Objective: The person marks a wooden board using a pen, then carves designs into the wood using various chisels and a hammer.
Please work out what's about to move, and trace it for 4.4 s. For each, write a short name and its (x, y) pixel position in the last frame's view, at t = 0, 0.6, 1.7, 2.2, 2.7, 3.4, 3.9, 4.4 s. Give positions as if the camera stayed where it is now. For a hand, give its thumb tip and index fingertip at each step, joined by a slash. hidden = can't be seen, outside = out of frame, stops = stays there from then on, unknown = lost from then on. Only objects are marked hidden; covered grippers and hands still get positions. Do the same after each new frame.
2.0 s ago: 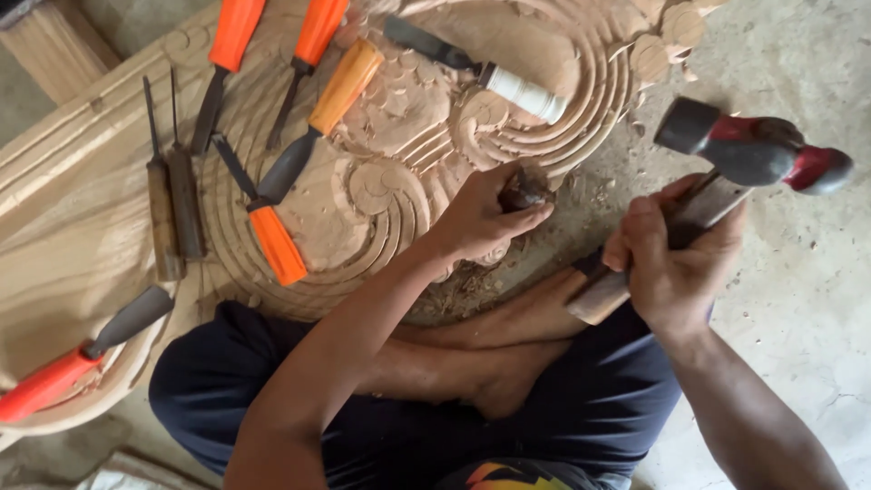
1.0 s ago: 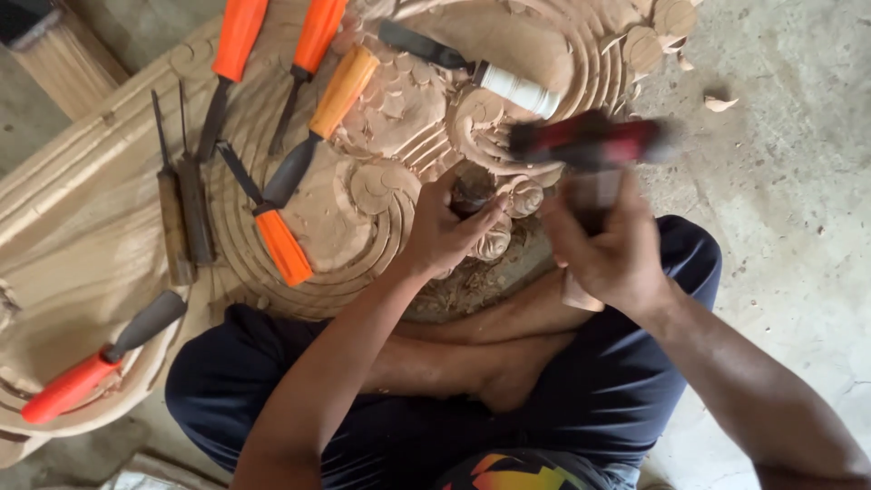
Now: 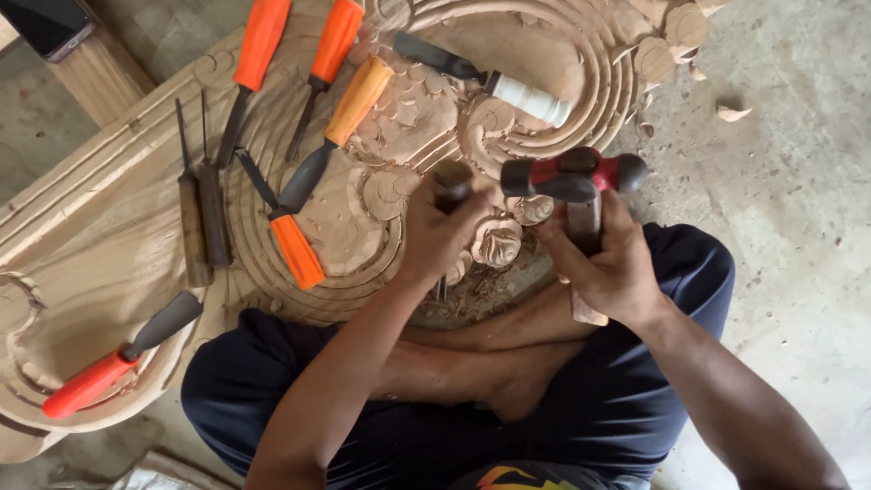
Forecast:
red ball-peen hammer: (582, 211) (568, 231) (539, 191) (581, 227) (567, 220) (557, 223) (560, 231) (525, 277)
narrow chisel with worn dark handle: (450, 197) (442, 189) (454, 197) (415, 105) (419, 152) stops
orange-handled medium gouge: (320, 79) (320, 79) (320, 79) (320, 79) (309, 31) (399, 231) (423, 236) (454, 251)
left hand: (487, 197)/(477, 190) (480, 181)/(469, 196) (494, 188)/(489, 172) (430, 98)/(405, 68) (322, 45)/(296, 28) (435, 222)/(425, 221) (460, 224)/(447, 235) (487, 239)/(469, 237)
right hand: (544, 228)/(551, 187) (538, 238)/(549, 227) (520, 221)/(531, 191) (557, 230)/(563, 223) (540, 224)/(546, 213) (531, 224)/(539, 212) (533, 232)/(541, 219) (540, 291)/(532, 263)

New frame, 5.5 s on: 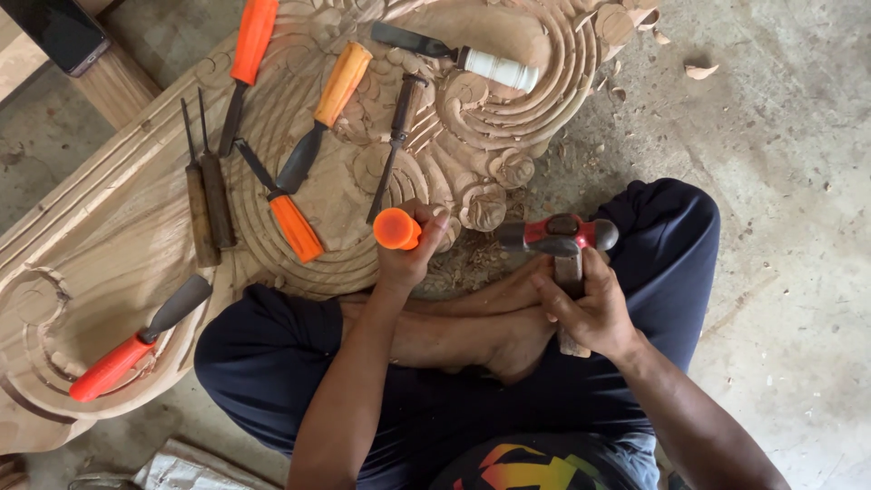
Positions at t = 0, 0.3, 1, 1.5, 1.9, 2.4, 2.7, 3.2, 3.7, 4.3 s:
red ball-peen hammer: (566, 261) (710, 296) (547, 259) (564, 349) (475, 364) (630, 275) (641, 277) (636, 259) (636, 256) (642, 265)
orange-handled medium gouge: (399, 231) (414, 226) (405, 243) (404, 260) (405, 277) (355, 280) (395, 201) (363, 125) (369, 135) (369, 135)
long orange-handled wide gouge: (244, 76) (244, 76) (244, 76) (244, 76) (244, 76) (244, 76) (244, 76) (244, 76) (241, 72) (238, 48)
left hand: (444, 219)/(430, 233) (454, 215)/(435, 235) (449, 231)/(436, 248) (447, 230)/(428, 256) (445, 244)/(427, 264) (394, 253)/(383, 255) (422, 192)/(396, 186) (373, 133)/(350, 98) (239, 94)/(235, 78) (256, 52)/(229, 31)
right hand: (539, 280)/(546, 268) (614, 299)/(626, 283) (523, 283)/(522, 254) (490, 309)/(479, 277) (488, 323)/(472, 300) (600, 295)/(613, 280) (612, 280)/(616, 266) (609, 268)/(611, 255) (615, 276)/(615, 259) (615, 270)/(618, 255)

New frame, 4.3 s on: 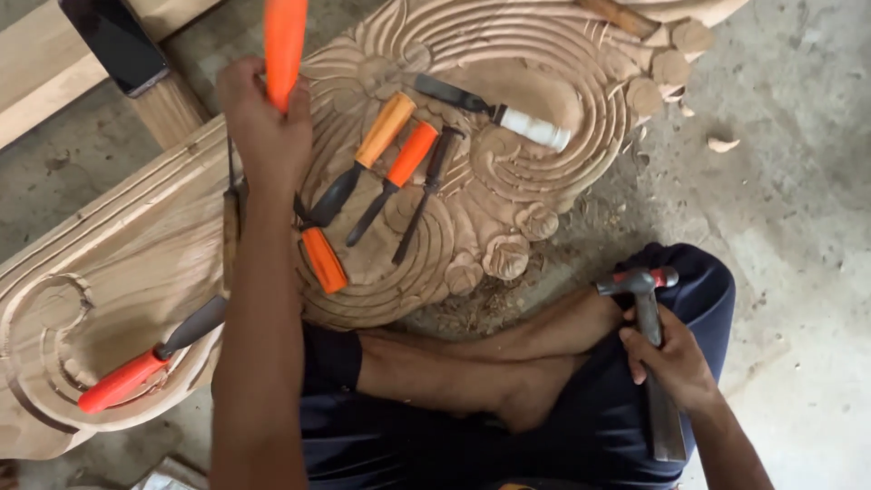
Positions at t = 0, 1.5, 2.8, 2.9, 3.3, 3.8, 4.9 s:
red ball-peen hammer: (651, 329) (528, 251) (605, 309) (610, 306) (599, 213) (574, 261) (494, 183)
long orange-handled wide gouge: (280, 88) (465, 256) (415, 221) (416, 223) (457, 228) (433, 224) (447, 223)
left hand: (295, 91)/(273, 70) (498, 252)/(497, 242) (446, 209)/(440, 220) (449, 213)/(440, 222) (484, 221)/(476, 228) (474, 224)/(463, 237) (477, 219)/(470, 233)
right hand: (623, 332)/(626, 316) (533, 281)/(558, 269) (576, 326)/(582, 304) (579, 321)/(584, 298) (543, 245)/(549, 222) (553, 286)/(560, 260) (507, 216)/(510, 194)

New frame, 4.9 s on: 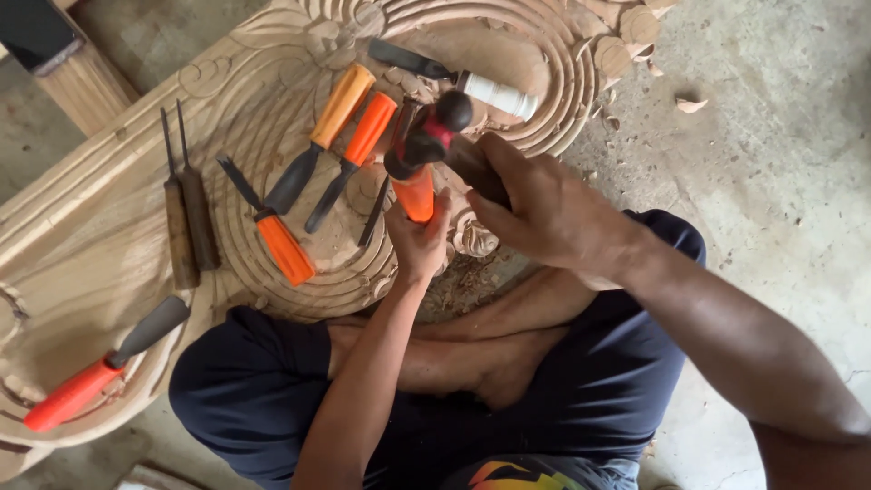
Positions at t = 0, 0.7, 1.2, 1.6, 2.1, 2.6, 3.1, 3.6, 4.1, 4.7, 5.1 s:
red ball-peen hammer: (463, 157) (552, 202) (579, 173) (473, 160) (555, 236) (593, 229) (551, 236) (578, 275) (593, 274) (573, 256) (636, 265)
long orange-handled wide gouge: (416, 201) (388, 192) (401, 190) (412, 198) (378, 224) (404, 218) (420, 228) (385, 237) (385, 235) (440, 227) (445, 205)
left hand: (447, 194)/(441, 209) (428, 184)/(420, 202) (431, 184)/(430, 201) (444, 195)/(434, 213) (420, 213)/(397, 205) (440, 204)/(432, 222) (454, 222)/(449, 225) (424, 239)/(409, 227) (428, 224)/(410, 223) (481, 239)/(470, 230) (489, 227)/(480, 224)
right hand: (479, 192)/(481, 168) (529, 240)/(531, 206) (539, 218)/(547, 195) (483, 203)/(496, 195) (531, 263)/(532, 223) (558, 267)/(562, 226) (530, 266)/(536, 232) (553, 294)/(556, 277) (567, 298)/(571, 276) (541, 288)/(547, 261) (593, 285)/(603, 270)

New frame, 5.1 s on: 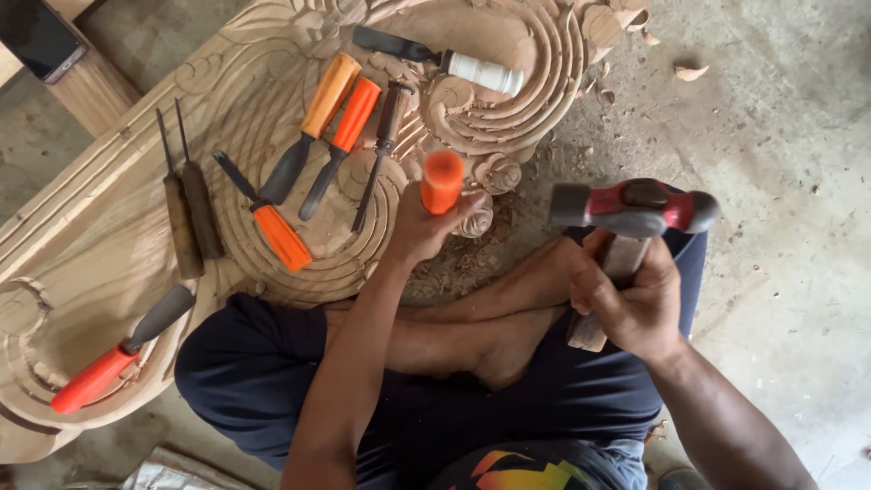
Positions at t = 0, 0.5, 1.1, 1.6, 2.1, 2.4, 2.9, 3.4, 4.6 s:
red ball-peen hammer: (626, 242) (577, 253) (614, 282) (631, 289) (442, 311) (504, 301) (477, 301) (580, 288) (506, 321)
long orange-handled wide gouge: (440, 192) (474, 241) (349, 237) (350, 245) (377, 257) (377, 261) (413, 268) (372, 276) (424, 298)
left hand: (484, 211)/(477, 209) (495, 248)/(485, 239) (374, 222)/(367, 222) (375, 221)/(370, 231) (398, 226)/(390, 240) (413, 236)/(404, 241) (442, 239)/(432, 254) (414, 253)/(397, 262) (465, 273)/(444, 282)
right hand: (583, 264)/(593, 250) (563, 272)/(572, 233) (576, 294)/(586, 284) (587, 309)/(594, 315) (481, 306)/(455, 283) (518, 322)/(518, 293) (503, 307)/(485, 281) (551, 305)/(556, 290) (511, 332)/(515, 307)

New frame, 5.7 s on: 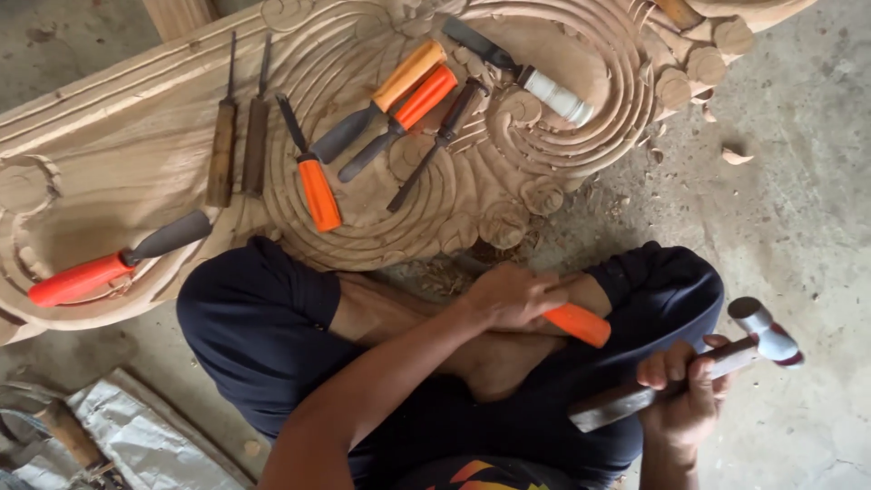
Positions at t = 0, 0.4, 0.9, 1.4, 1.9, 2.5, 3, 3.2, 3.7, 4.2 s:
red ball-peen hammer: (708, 367) (697, 366) (636, 349) (653, 361) (659, 366) (657, 355) (645, 342) (643, 341) (644, 340) (730, 222)
long orange-handled wide gouge: (548, 309) (549, 291) (546, 273) (551, 276) (547, 274) (555, 316) (450, 239) (456, 169) (527, 190) (537, 192)
left hand: (547, 327)/(563, 302) (544, 308)/(566, 286) (555, 285)/(563, 265) (560, 288)/(567, 266) (555, 289)/(556, 268) (559, 320)/(562, 299) (447, 248)/(456, 237) (491, 190)/(471, 164) (552, 208)/(544, 187) (557, 209)/(546, 190)
right hand: (706, 363)/(703, 343) (705, 366)/(694, 352) (627, 341)/(640, 328) (624, 338)/(641, 332) (614, 342)/(634, 333) (634, 340)/(652, 333) (623, 329)/(635, 322) (623, 328)/(634, 319) (621, 330)/(633, 320) (677, 226)/(692, 200)

